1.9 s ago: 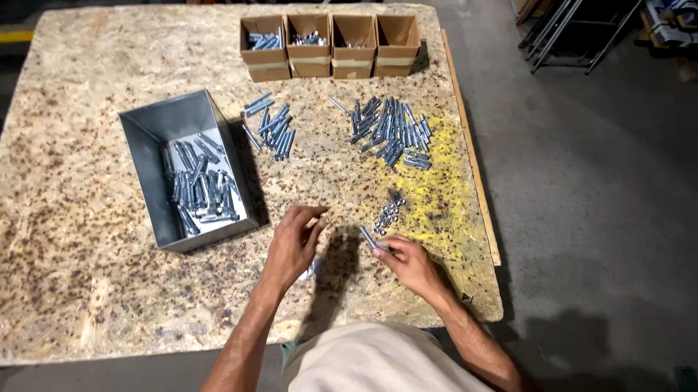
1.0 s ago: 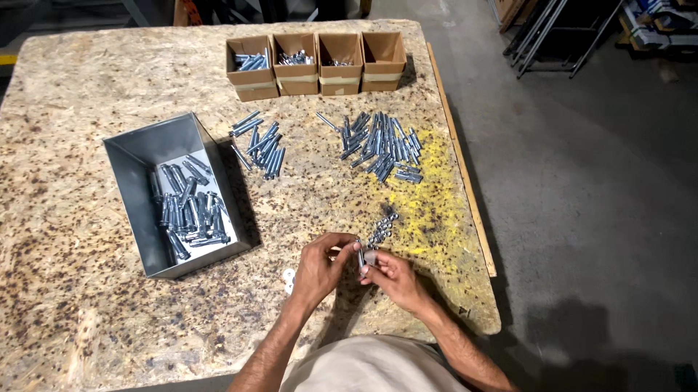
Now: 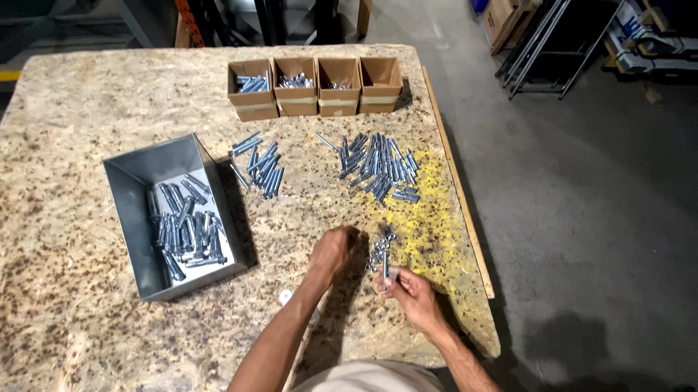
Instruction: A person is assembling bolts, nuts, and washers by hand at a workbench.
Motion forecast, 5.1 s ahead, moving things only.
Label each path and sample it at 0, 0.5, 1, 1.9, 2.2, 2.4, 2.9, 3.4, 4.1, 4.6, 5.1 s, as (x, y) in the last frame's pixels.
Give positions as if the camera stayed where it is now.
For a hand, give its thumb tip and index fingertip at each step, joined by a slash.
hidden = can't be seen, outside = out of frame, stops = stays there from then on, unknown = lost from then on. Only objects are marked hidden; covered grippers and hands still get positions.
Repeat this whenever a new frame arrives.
steel bolt: (385, 267) (391, 259) (395, 259) (369, 281) (372, 278) (372, 275) (375, 262) (374, 256) stops
metal anchor sleeve: (360, 180) (360, 180) (361, 180) (350, 237) (359, 242) (352, 239) (368, 250) (362, 245) (363, 241) (333, 222) (333, 231)
left hand: (348, 239)/(354, 240) (347, 184)/(349, 187) (341, 199)/(347, 186) (361, 250)/(359, 245) (368, 259)/(364, 255) (362, 254)/(359, 249) (370, 261)/(369, 231) (364, 254)/(356, 227) (368, 255)/(356, 227) (337, 235)/(334, 218) (331, 235)/(326, 220)
right hand: (384, 282)/(378, 270) (390, 272)/(385, 260) (396, 270)/(391, 259) (373, 297)/(367, 280) (375, 296)/(370, 279) (376, 292)/(371, 274) (384, 271)/(384, 260) (384, 269)/(387, 255) (380, 269)/(384, 256) (391, 274)/(387, 261) (392, 272)/(387, 260)

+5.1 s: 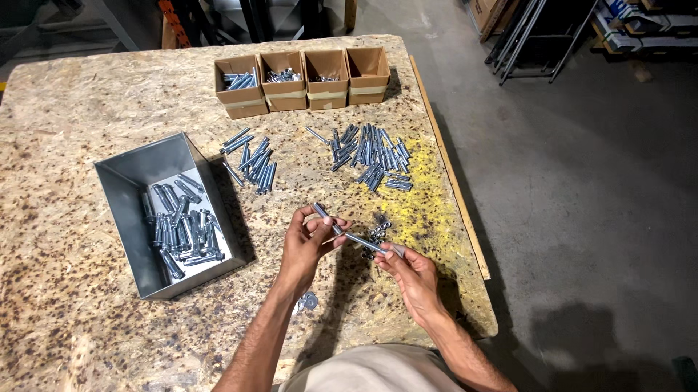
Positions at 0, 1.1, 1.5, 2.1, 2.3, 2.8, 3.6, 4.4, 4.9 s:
steel bolt: (366, 243) (372, 240) (366, 245) (377, 254) (393, 255) (381, 256) (367, 258) (382, 250) (406, 240)
metal anchor sleeve: (327, 219) (340, 230) (362, 240) (375, 252) (393, 255) (381, 256) (368, 259) (383, 252) (407, 242)
flat steel washer: hidden hidden hidden hidden hidden hidden (358, 246) (376, 241) (403, 228)
left hand: (326, 223)/(320, 209) (336, 235)/(344, 228) (357, 242)/(364, 217) (347, 240)/(347, 221) (320, 248)/(322, 241) (292, 275)/(294, 290) (350, 261)/(355, 250) (333, 222)/(338, 211) (354, 231)/(346, 240)
right hand: (387, 256)/(383, 245) (394, 251)/(389, 240) (381, 255)/(380, 242) (382, 277)/(377, 266) (398, 277)/(394, 266) (389, 279)/(385, 269) (373, 275)/(371, 260) (389, 268)/(388, 252) (410, 258)/(409, 245)

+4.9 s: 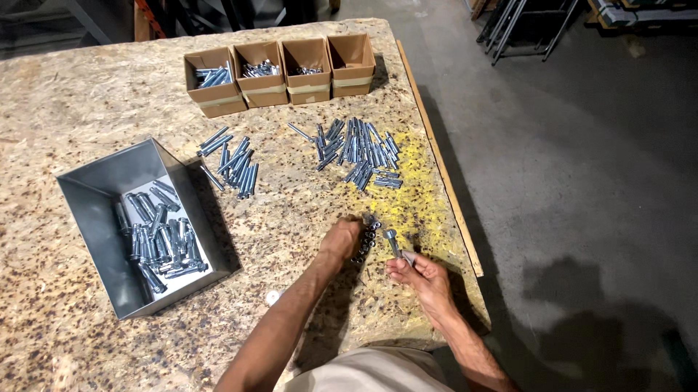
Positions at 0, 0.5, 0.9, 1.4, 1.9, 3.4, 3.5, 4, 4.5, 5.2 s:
steel bolt: (394, 246) (388, 249) (366, 261) (364, 264) (358, 259) (362, 258) (362, 258) (358, 261) (179, 252) hidden
metal anchor sleeve: (395, 248) (389, 251) (368, 262) (365, 266) (359, 260) (363, 259) (363, 259) (359, 262) (182, 251) hidden
flat steel washer: (390, 234) (381, 237) (357, 253) (355, 259) (346, 252) (342, 255) (341, 255) (337, 261) hidden hidden
small hex nut: hidden (361, 234) (351, 253) (351, 263) (343, 251) (339, 254) (338, 254) (333, 261) hidden hidden
left hand: (341, 233)/(333, 242) (356, 237)/(358, 237) (353, 257)/(352, 245) (328, 267)/(356, 256) (319, 254)/(339, 253) (334, 257)/(338, 252) (334, 259)/(337, 252) (334, 272)/(336, 249) (214, 241)/(204, 234) (150, 267)/(155, 260)
right hand: (398, 266)/(397, 250) (393, 269)/(389, 255) (375, 277)/(376, 257) (372, 280)/(373, 262) (375, 274)/(372, 263) (380, 271)/(382, 252) (380, 268)/(385, 251) (374, 270)/(380, 253) (368, 269)/(367, 248) (392, 262)/(392, 246)

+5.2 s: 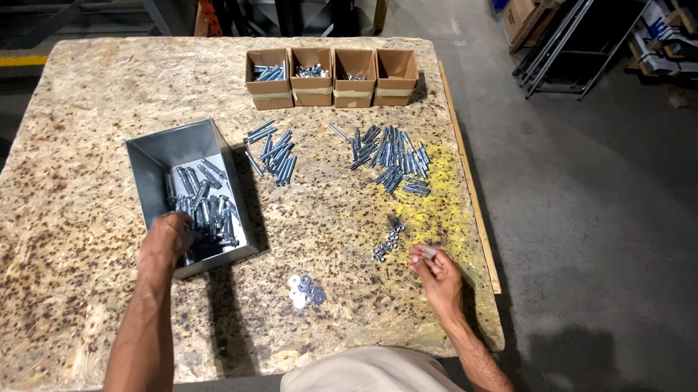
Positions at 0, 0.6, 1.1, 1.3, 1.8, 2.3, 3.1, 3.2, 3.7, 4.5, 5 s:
metal anchor sleeve: (360, 162) (360, 162) (362, 165) (362, 180) (367, 252) (381, 270) (377, 261) (382, 257) (391, 248) (405, 228) (393, 234)
steel bolt: hidden hidden hidden hidden hidden hidden hidden hidden (276, 171) (366, 258) (372, 256)
left hand: (190, 235)/(194, 230) (323, 180)/(324, 168) (342, 179)/(345, 170) (341, 182)/(347, 183) (356, 248)/(361, 241) (365, 269)/(366, 260) (362, 242)/(367, 231) (329, 213)/(336, 207) (272, 189)/(276, 184) (348, 275)/(351, 269) (361, 274)/(361, 269)
right hand: (416, 261)/(417, 246) (403, 261)/(401, 248) (411, 255)/(408, 245) (402, 251)/(401, 240) (382, 262)/(382, 245) (391, 285)/(389, 269) (377, 280)/(373, 266) (381, 275)/(379, 264) (387, 264)/(388, 254) (397, 243)/(397, 236) (385, 250)/(384, 242)

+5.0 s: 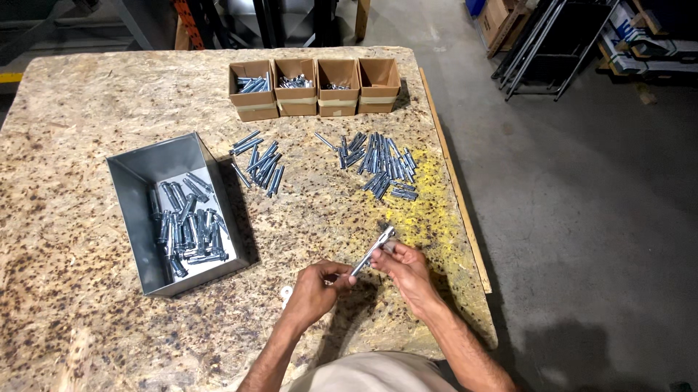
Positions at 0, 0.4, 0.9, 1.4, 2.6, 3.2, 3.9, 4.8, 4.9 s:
metal anchor sleeve: (383, 240) (366, 251) (334, 242) (321, 246) (340, 260) (322, 255) (308, 240) (335, 245) (335, 246)
steel bolt: (363, 262) (361, 256) (334, 242) (323, 246) (339, 260) (322, 255) (309, 240) (335, 245) (335, 246)
flat steel washer: hidden hidden hidden hidden (358, 257) (339, 254) (323, 237) (351, 243) (351, 244)
small hex nut: hidden hidden hidden hidden hidden hidden (376, 266) (353, 243) (353, 244)
left hand: (353, 281)/(353, 276) (350, 273)/(352, 258) (319, 256)/(319, 246) (307, 254)/(310, 245) (321, 265)/(326, 258) (305, 254)/(304, 248) (291, 240)/(290, 235) (318, 243)/(318, 239) (319, 244)/(318, 240)
right hand: (375, 256)/(374, 248) (357, 270)/(357, 268) (393, 272)/(395, 263) (365, 274)/(363, 265) (359, 263)/(362, 256) (341, 263)/(342, 242) (374, 273)/(376, 261) (354, 252)/(355, 238) (355, 252)/(356, 239)

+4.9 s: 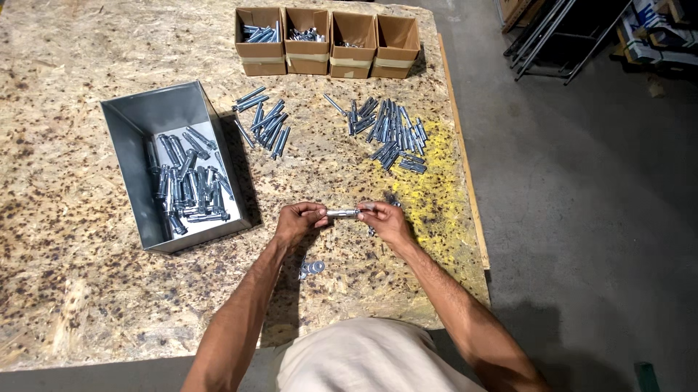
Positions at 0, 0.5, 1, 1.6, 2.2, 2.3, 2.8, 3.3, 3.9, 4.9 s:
metal anchor sleeve: (341, 213) (344, 209) (342, 212) (342, 211) (346, 210) (348, 209) (227, 154) hidden hidden hidden
steel bolt: (341, 213) (344, 209) (343, 212) (343, 211) (346, 210) (348, 209) (227, 154) hidden hidden hidden
left hand: (324, 210)/(323, 206) (326, 207)/(325, 203) (326, 209)/(325, 203) (324, 207)/(323, 203) (327, 212)/(326, 205) (328, 212)/(327, 206) (225, 168)/(228, 169) (169, 198)/(167, 197) (245, 157)/(247, 142) (280, 171)/(282, 179)
right hand: (362, 220)/(363, 208) (367, 201)/(369, 218) (366, 203)/(363, 221) (361, 217)/(361, 203) (366, 215)/(365, 207) (368, 213)/(367, 208) (388, 216)/(386, 205) (410, 224)/(408, 215) (407, 234)/(401, 227) (398, 242)/(393, 233)

